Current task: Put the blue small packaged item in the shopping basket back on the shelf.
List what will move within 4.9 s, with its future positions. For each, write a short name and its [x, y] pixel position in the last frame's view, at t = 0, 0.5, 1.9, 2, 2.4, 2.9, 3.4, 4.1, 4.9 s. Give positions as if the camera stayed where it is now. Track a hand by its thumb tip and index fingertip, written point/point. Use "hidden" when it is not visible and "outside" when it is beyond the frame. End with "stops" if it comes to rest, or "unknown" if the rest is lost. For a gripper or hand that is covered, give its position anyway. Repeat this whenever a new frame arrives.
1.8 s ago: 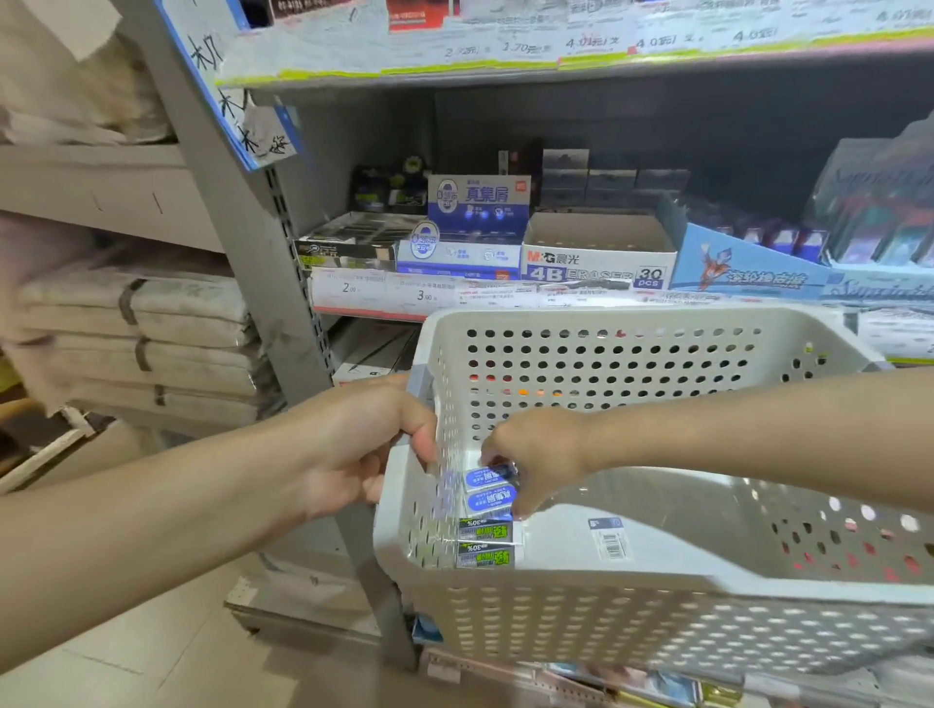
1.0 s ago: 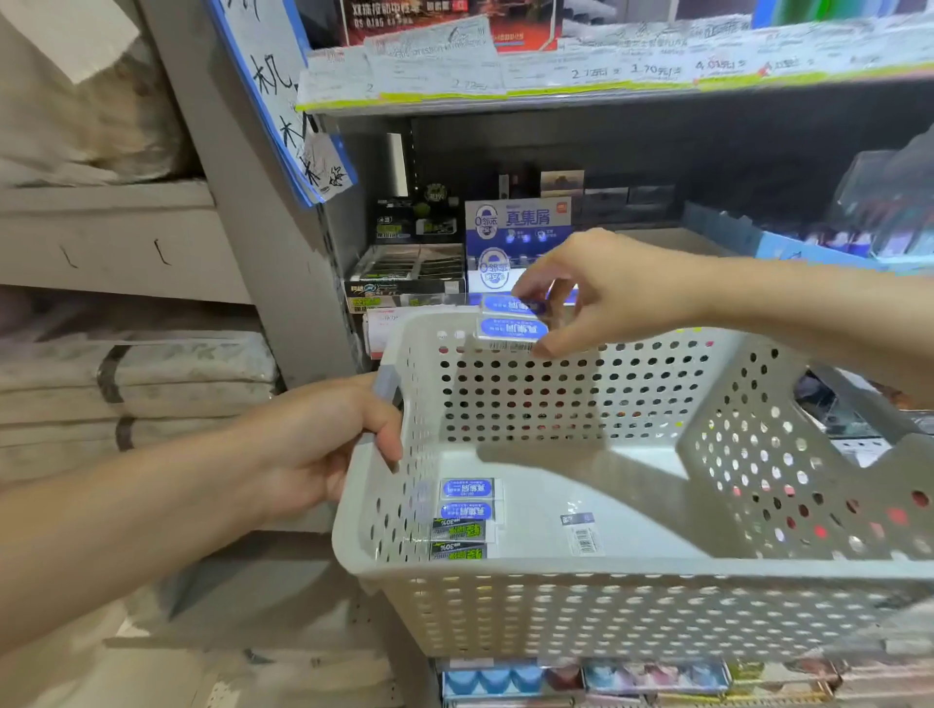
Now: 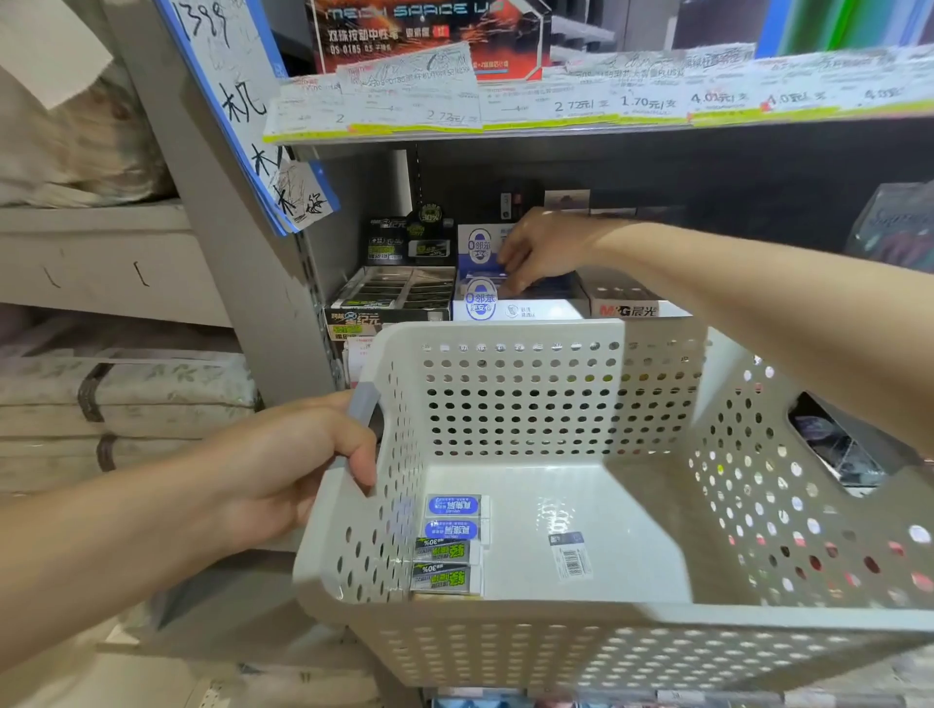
white perforated plastic basket: [613, 508] [622, 509] [640, 512] [645, 512] [641, 517] [639, 513] [638, 512] [635, 512] [632, 506]
pair of blue packaged erasers: [454, 517] [454, 517] [454, 517] [454, 517] [481, 523] [488, 518] [502, 369] [544, 266] [544, 275]
left hand: [360, 505]/[436, 418] [377, 500]/[442, 434] [384, 506]/[448, 432] [382, 518]/[449, 430] [379, 521]/[448, 434] [384, 502]/[446, 431] [379, 520]/[452, 434] [384, 494]/[454, 432] [388, 489]/[457, 419]
right hand: [497, 292]/[496, 270] [506, 285]/[505, 273] [515, 542]/[479, 482] [513, 560]/[476, 492] [510, 536]/[506, 503] [506, 541]/[519, 501] [521, 385]/[524, 357] [552, 278]/[564, 275] [550, 287]/[546, 267]

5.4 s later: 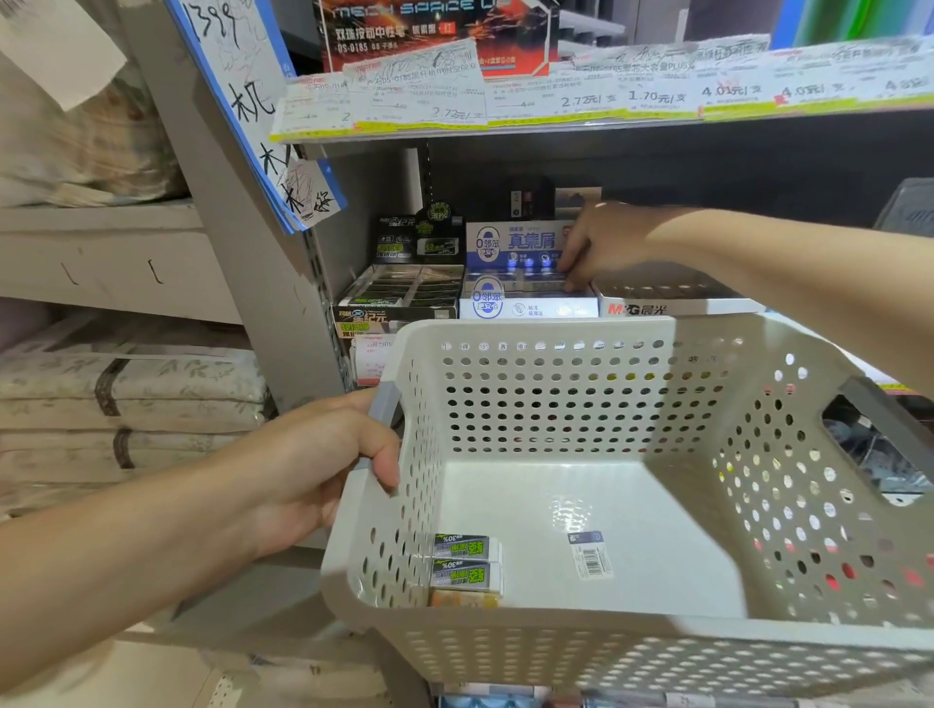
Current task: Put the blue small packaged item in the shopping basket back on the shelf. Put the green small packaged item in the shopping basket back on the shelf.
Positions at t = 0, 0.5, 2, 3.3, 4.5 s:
white perforated plastic basket: [630, 508] [618, 512] [590, 515] [510, 509] [507, 504]
pair of green and black packaged erasers: [461, 561] [461, 561] [444, 498] [416, 281] [383, 286]
left hand: [383, 494]/[454, 424] [379, 487]/[446, 423] [354, 505]/[423, 434] [262, 511]/[348, 436] [274, 494]/[343, 429]
right hand: [559, 284]/[552, 277] [517, 301]/[539, 321] [469, 507]/[454, 487] [408, 275]/[418, 260] [403, 295]/[386, 288]

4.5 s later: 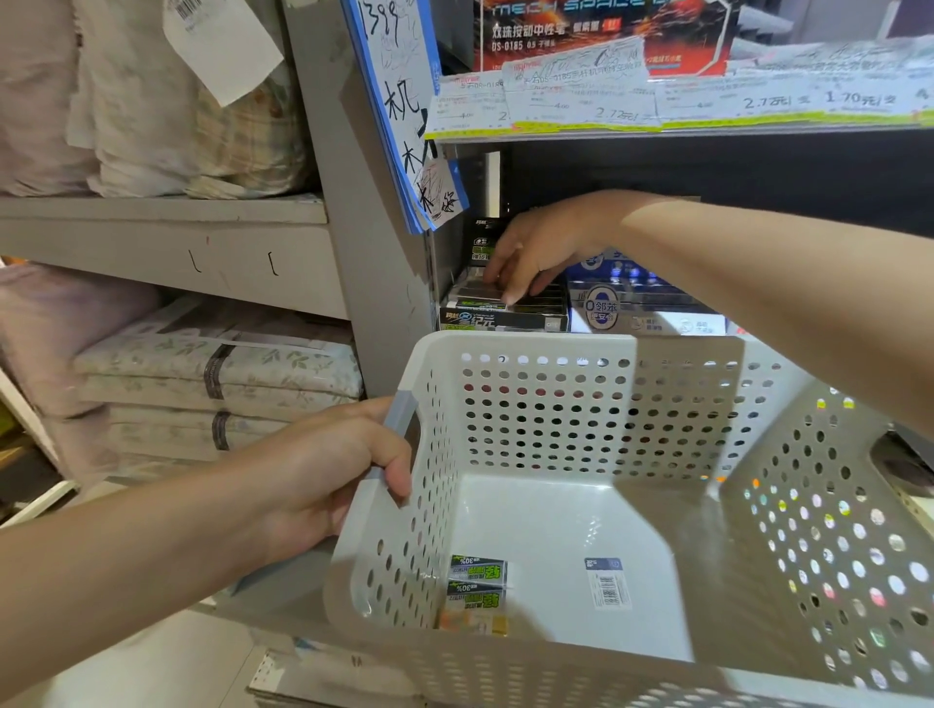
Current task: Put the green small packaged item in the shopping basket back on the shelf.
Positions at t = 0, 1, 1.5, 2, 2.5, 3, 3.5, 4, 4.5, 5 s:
white perforated plastic basket: [649, 533] [668, 541] [664, 541] [661, 540] [657, 538] [656, 535] [657, 535] [669, 545] [699, 557] [705, 558]
pair of green and black packaged erasers: [490, 289] [486, 293] [483, 292] [483, 265] [480, 271] [480, 267] [478, 279] hidden hidden hidden
pair of green and black packaged erasers: [476, 582] [476, 582] [476, 582] [476, 582] [476, 582] [476, 582] [476, 582] [476, 582] [476, 582] [510, 580]
left hand: [399, 495]/[468, 435] [409, 501]/[478, 439] [401, 503]/[473, 436] [397, 506]/[466, 440] [395, 509]/[468, 441] [397, 502]/[468, 438] [400, 502]/[470, 443] [404, 503]/[474, 446] [433, 526]/[499, 472] [435, 532]/[504, 468]
right hand: [506, 300]/[484, 291] [474, 293]/[477, 296] [483, 291]/[481, 291] [492, 269]/[500, 284] [495, 276]/[495, 278] [488, 265]/[495, 283] [491, 280]/[477, 286] [519, 257]/[511, 256] [529, 592]/[539, 558] [524, 588]/[529, 543]

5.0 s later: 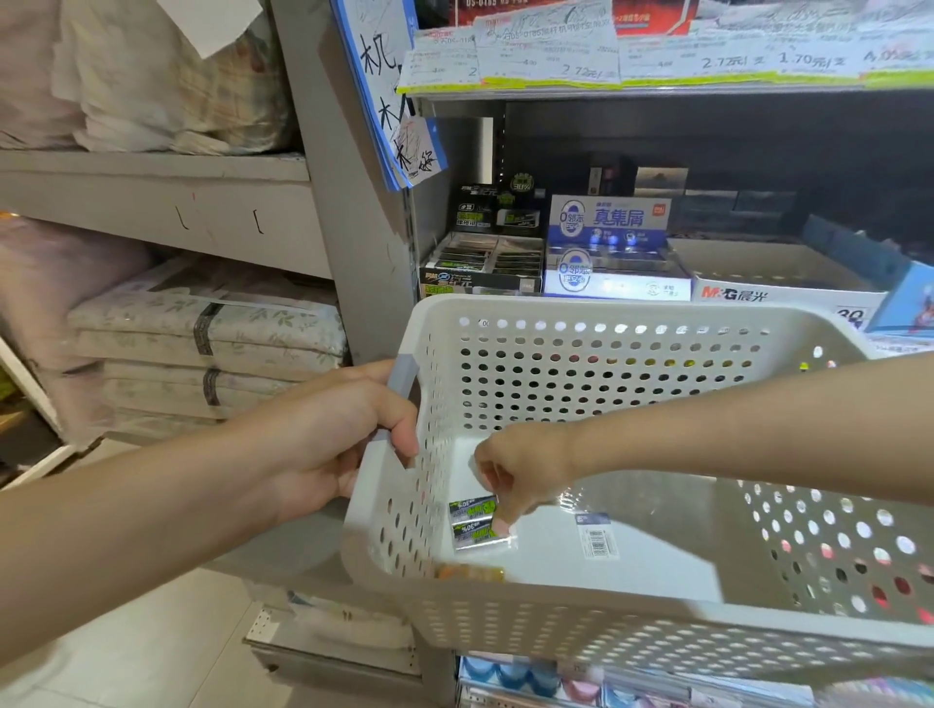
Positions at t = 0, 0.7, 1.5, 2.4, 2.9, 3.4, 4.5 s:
white perforated plastic basket: [642, 489] [653, 490] [638, 493] [626, 483] [626, 484] [624, 481] [628, 487]
pair of green and black packaged erasers: [477, 521] [493, 499] [516, 228] [492, 241] [505, 249] [502, 251] hidden
left hand: [400, 465]/[467, 410] [404, 468]/[472, 406] [386, 471]/[458, 405] [387, 456]/[459, 397] [388, 456]/[458, 390] [386, 453]/[455, 387] [381, 456]/[451, 404]
right hand: [491, 530]/[498, 490] [511, 517]/[489, 478] [529, 249]/[500, 218] [496, 228]/[470, 232] [480, 237]/[495, 232] [492, 243]/[476, 232] [531, 201]/[526, 198]

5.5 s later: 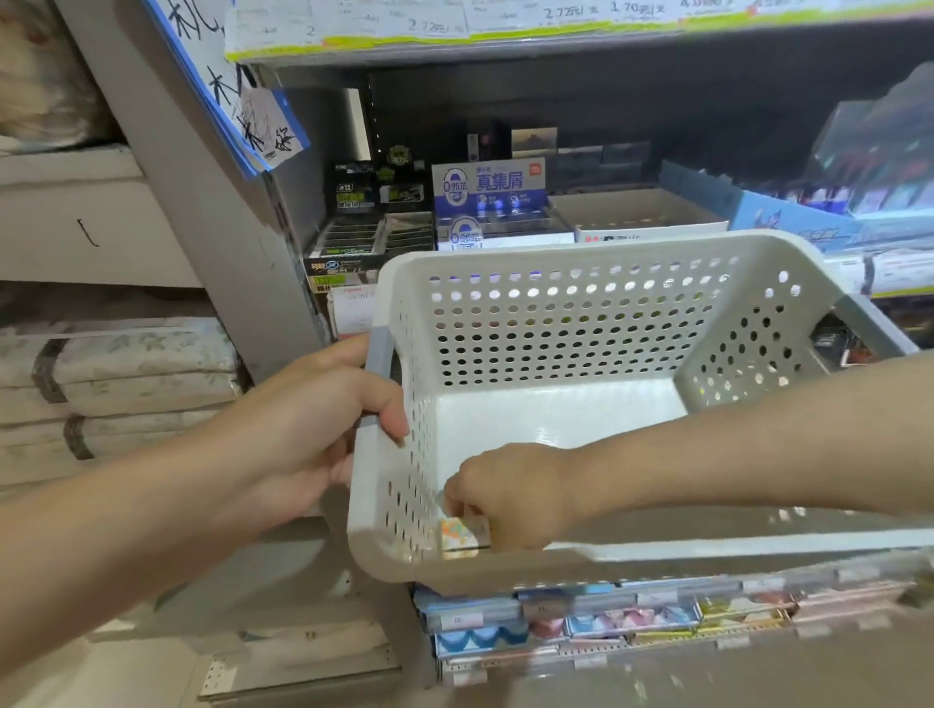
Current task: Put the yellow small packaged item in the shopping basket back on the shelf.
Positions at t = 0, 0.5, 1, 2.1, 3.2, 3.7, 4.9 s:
white perforated plastic basket: [620, 423] [829, 419] outside [875, 404] [824, 398] [811, 394] [823, 393]
yellow packaged eraser: [461, 537] [583, 534] [699, 532] [665, 507] [662, 180] [594, 203] [596, 209]
left hand: [395, 437]/[452, 360] [623, 440]/[637, 360] [747, 431]/[780, 365] [653, 422]/[680, 361] [610, 421]/[637, 353] [603, 414]/[633, 351] [615, 419]/[638, 352]

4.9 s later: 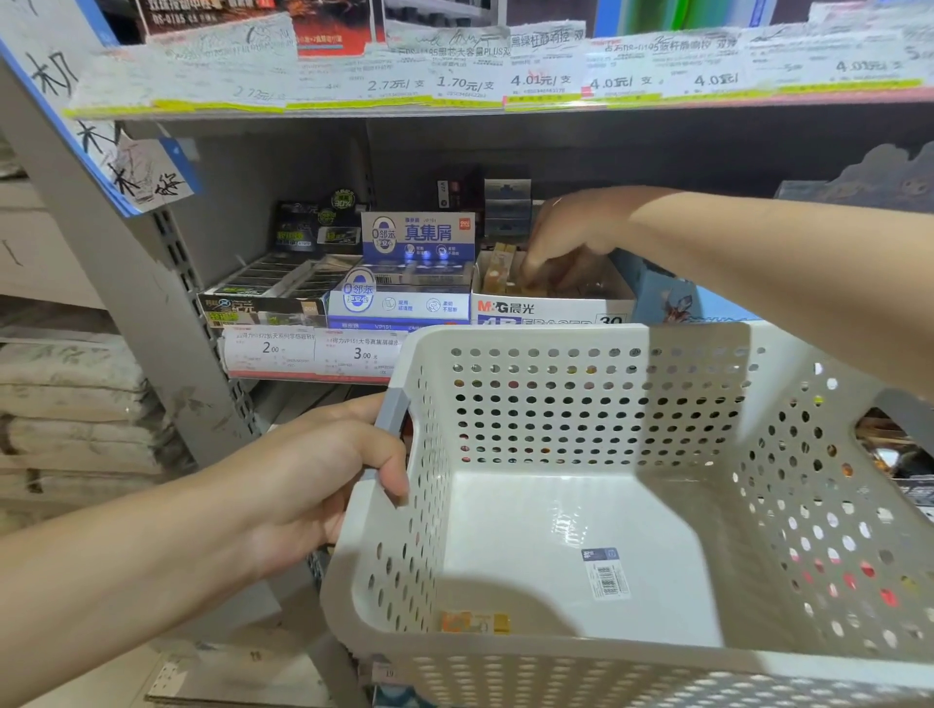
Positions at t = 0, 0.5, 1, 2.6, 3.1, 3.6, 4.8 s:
white perforated plastic basket: [642, 523] [636, 518] [635, 521] [654, 529] [660, 547] [657, 529] [640, 529]
yellow packaged eraser: [474, 622] [474, 622] [474, 622] hidden hidden [484, 594] [574, 262]
left hand: [385, 515]/[469, 436] [388, 499]/[458, 435] [380, 501]/[456, 438] [401, 506]/[475, 435] [399, 520]/[474, 453] [401, 511]/[470, 439] [396, 502]/[449, 427]
right hand: [530, 276]/[532, 276] [507, 275]/[512, 258] [500, 277]/[495, 254] unknown

